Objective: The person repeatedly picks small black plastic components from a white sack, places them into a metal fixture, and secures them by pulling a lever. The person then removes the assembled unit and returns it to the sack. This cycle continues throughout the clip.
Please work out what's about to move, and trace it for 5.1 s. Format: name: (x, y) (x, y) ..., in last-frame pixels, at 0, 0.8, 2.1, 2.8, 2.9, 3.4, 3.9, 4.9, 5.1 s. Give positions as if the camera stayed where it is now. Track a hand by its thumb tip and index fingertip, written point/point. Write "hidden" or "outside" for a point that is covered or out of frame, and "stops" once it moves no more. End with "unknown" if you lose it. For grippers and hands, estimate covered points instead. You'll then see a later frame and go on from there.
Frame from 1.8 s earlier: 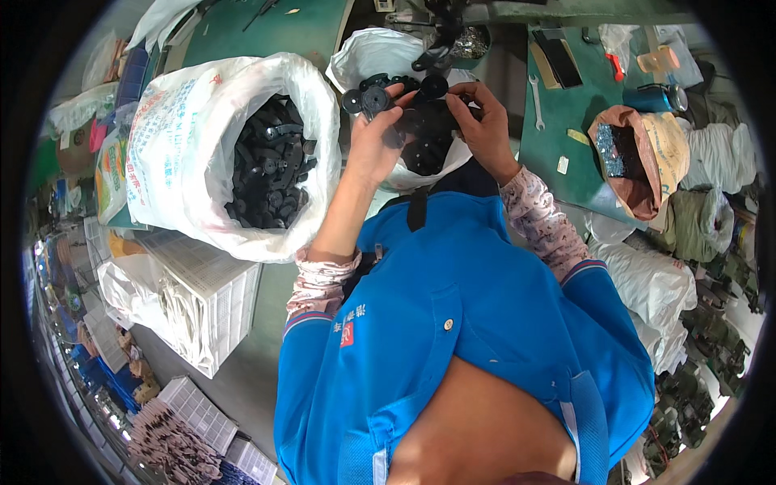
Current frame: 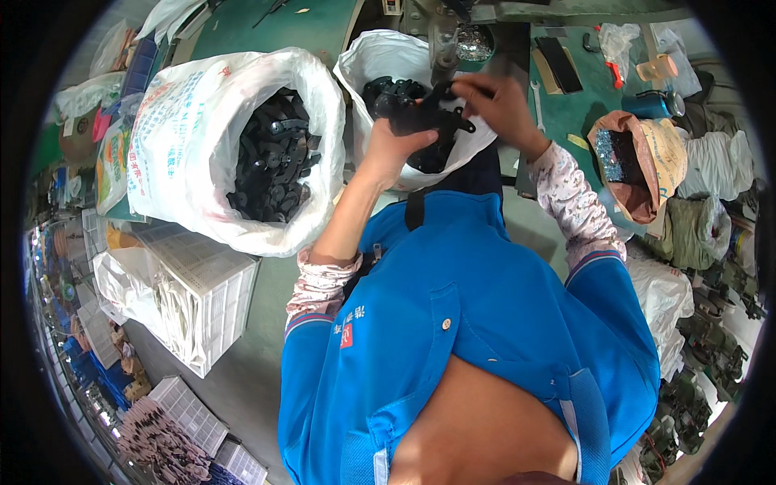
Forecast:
handful of black plastic parts: (410, 115) (412, 109) (406, 122) (406, 100) (405, 97) (421, 114) (405, 104) hidden hidden
black plastic hinged part: (446, 92) (456, 45) hidden hidden hidden hidden hidden hidden hidden
black plastic hinged part: hidden (450, 111) (463, 65) (458, 34) (458, 34) (458, 34) hidden hidden hidden
black plastic hinged part: hidden hidden hidden (443, 101) (454, 97) (460, 108) (455, 33) stops
left hand: (433, 136)/(427, 107) (433, 128)/(428, 109) (422, 118)/(421, 106) (421, 104)/(418, 92) (426, 108)/(423, 97) (445, 126)/(443, 110) (404, 100)/(414, 91) (432, 120)/(431, 92) (444, 128)/(443, 99)
right hand: (460, 88)/(454, 81) (454, 104)/(447, 105) (471, 74)/(461, 58) (449, 110)/(451, 108) (458, 108)/(460, 103) (459, 112)/(447, 95) (464, 42)/(452, 30) (464, 104)/(454, 87) (452, 111)/(443, 91)

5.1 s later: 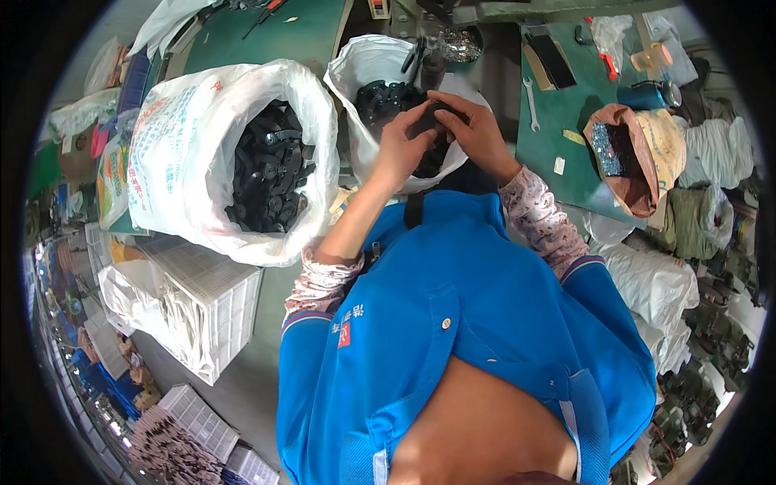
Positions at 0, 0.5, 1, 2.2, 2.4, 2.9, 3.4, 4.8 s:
black plastic hinged part: (427, 118) (435, 45) (438, 49) hidden hidden hidden hidden hidden
handful of black plastic parts: hidden hidden hidden hidden hidden (261, 168) (274, 173) (354, 148)
left hand: (435, 132)/(432, 103) (416, 123)/(411, 103) (302, 180)/(274, 129) (293, 162)/(291, 144) (285, 161)/(283, 140) (274, 166)/(260, 159) (285, 169)/(273, 161) (341, 135)/(357, 117)
right hand: (442, 115)/(431, 95) (446, 46)/(434, 38) (463, 73)/(453, 72) (452, 151)/(449, 136) (444, 156)/(442, 140) (438, 157)/(434, 142) (432, 159)/(429, 146) (427, 106)/(412, 89)

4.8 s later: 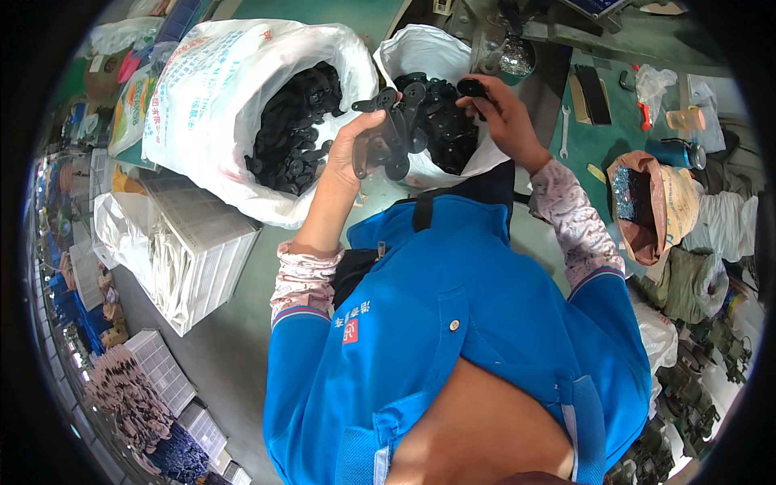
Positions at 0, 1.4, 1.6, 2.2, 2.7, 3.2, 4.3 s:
handful of black plastic parts: (390, 127) (426, 103) (429, 102) (453, 122) (440, 110) (439, 102) (440, 104)
black plastic hinged part: (472, 90) (496, 51) (492, 50) (492, 50) hidden hidden hidden
black plastic hinged part: hidden hidden hidden (487, 112) (507, 58) (493, 56) hidden
left hand: (381, 111)/(399, 98) (419, 85)/(426, 77) (426, 84)/(436, 82) (471, 136)/(474, 118) (442, 97)/(448, 92) (436, 100)/(445, 78) (450, 110)/(454, 93)
right hand: (470, 105)/(460, 86) (507, 75)/(498, 66) (492, 132)/(488, 107) (500, 115)/(485, 95) (521, 64)/(511, 52) (504, 53)/(498, 55) (498, 115)/(490, 101)

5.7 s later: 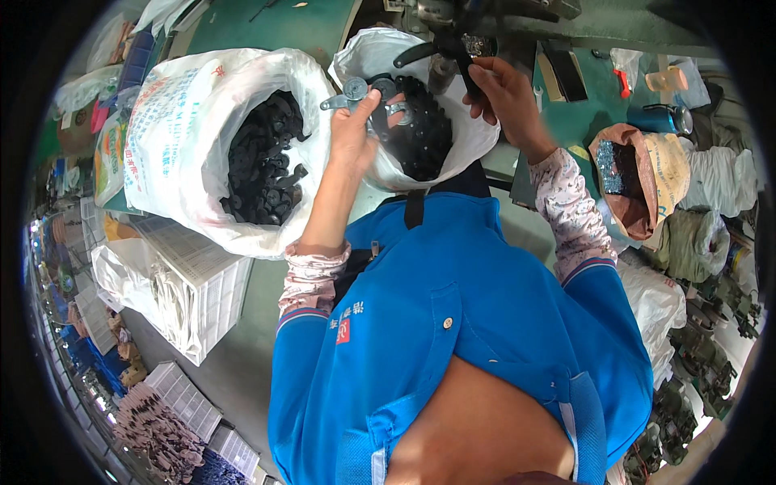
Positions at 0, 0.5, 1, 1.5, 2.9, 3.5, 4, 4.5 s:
handful of black plastic parts: (366, 99) (277, 172) (285, 177) (288, 162) (383, 114) (390, 107) (410, 116) (425, 136)
black plastic hinged part: hidden hidden hidden hidden (447, 120) (463, 49) (448, 47) (448, 47)
left hand: (374, 94)/(378, 89) (279, 160)/(283, 162) (298, 169)/(301, 171) (301, 156)/(304, 159) (400, 119)/(401, 112) (406, 106)/(412, 99) (415, 102)/(423, 106) (447, 130)/(446, 138)
right hand: (475, 70)/(468, 66) (421, 125)/(421, 122) (447, 124)/(447, 110) (419, 125)/(425, 125) (467, 126)/(455, 115) (478, 58)/(469, 44) (456, 112)/(449, 90) (476, 118)/(464, 105)

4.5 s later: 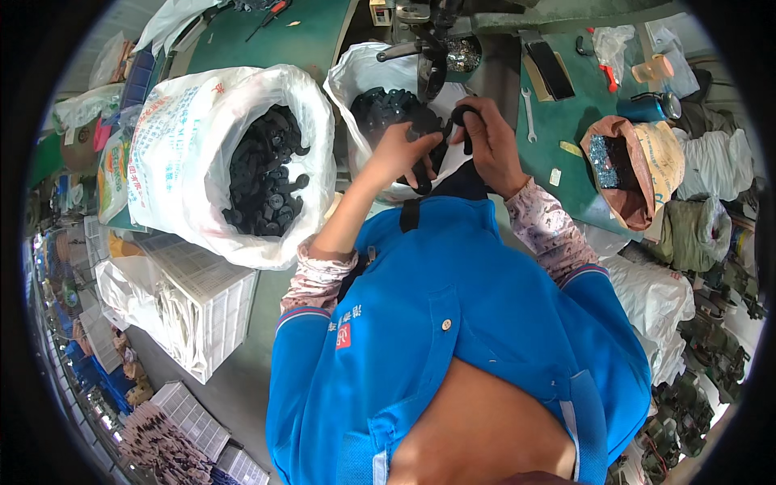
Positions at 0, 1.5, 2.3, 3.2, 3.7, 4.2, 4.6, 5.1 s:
black plastic hinged part: (462, 118) (437, 53) hidden hidden hidden hidden hidden hidden
black plastic hinged part: hidden (463, 118) (468, 139) (447, 137) (427, 109) (475, 113) (465, 123) (439, 129)
handful of black plastic parts: hidden (276, 126) (284, 131) (278, 170) (387, 163) (411, 140) (416, 152) (401, 132)
left hand: (439, 135)/(439, 144) (302, 134)/(287, 126) (296, 136)/(277, 109) (271, 154)/(265, 145) (391, 166)/(396, 130) (410, 139)/(412, 107) (428, 146)/(420, 116) (410, 120)/(409, 115)
right hand: (465, 121)/(453, 109) (469, 120)/(461, 120) (474, 139)/(467, 137) (440, 132)/(431, 124) (408, 124)/(399, 113) (461, 118)/(448, 107) (453, 123)/(449, 114) (432, 132)/(429, 119)

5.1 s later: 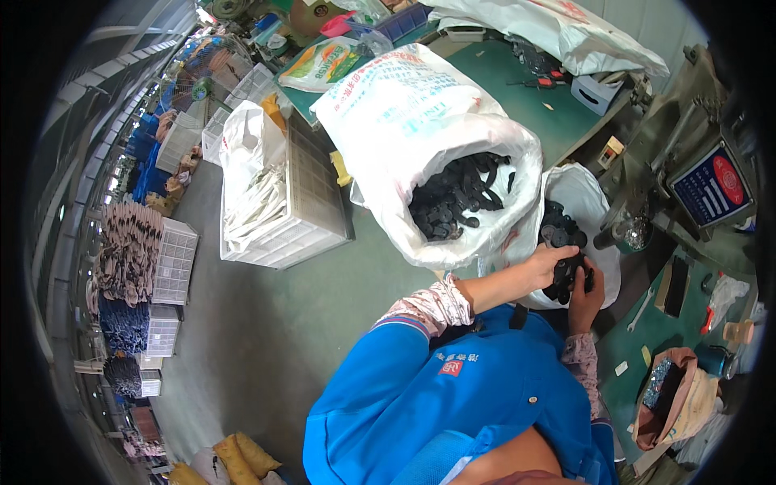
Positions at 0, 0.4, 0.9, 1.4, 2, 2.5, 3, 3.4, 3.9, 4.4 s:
black plastic hinged part: (584, 272) (579, 277) (589, 285) (631, 243) (623, 219) (624, 218) hidden hidden hidden hidden
handful of black plastic parts: (563, 252) (570, 246) (574, 255) (566, 228) (570, 232) (571, 263) (561, 242) (558, 234) (565, 241) (575, 246)
black plastic hinged part: hidden hidden hidden hidden hidden (601, 269) (618, 284) (603, 260) (614, 247) (631, 217)
left hand: (575, 249)/(576, 245) (571, 229)/(576, 229) (573, 233)/(581, 236) (571, 232)/(575, 225) (579, 248)/(584, 237) (575, 282)/(582, 272) (570, 263)/(571, 253) (568, 255)/(569, 246) (576, 258)/(577, 249) (582, 259)/(589, 251)
right hand: (582, 270)/(586, 259) (577, 290)/(588, 269) (593, 290)/(600, 273) (638, 253)/(640, 235) (628, 231)/(624, 224) (608, 262)/(602, 256) (622, 282)/(623, 268) (610, 267)/(609, 253) (617, 255)/(617, 238) (637, 228)/(631, 222)

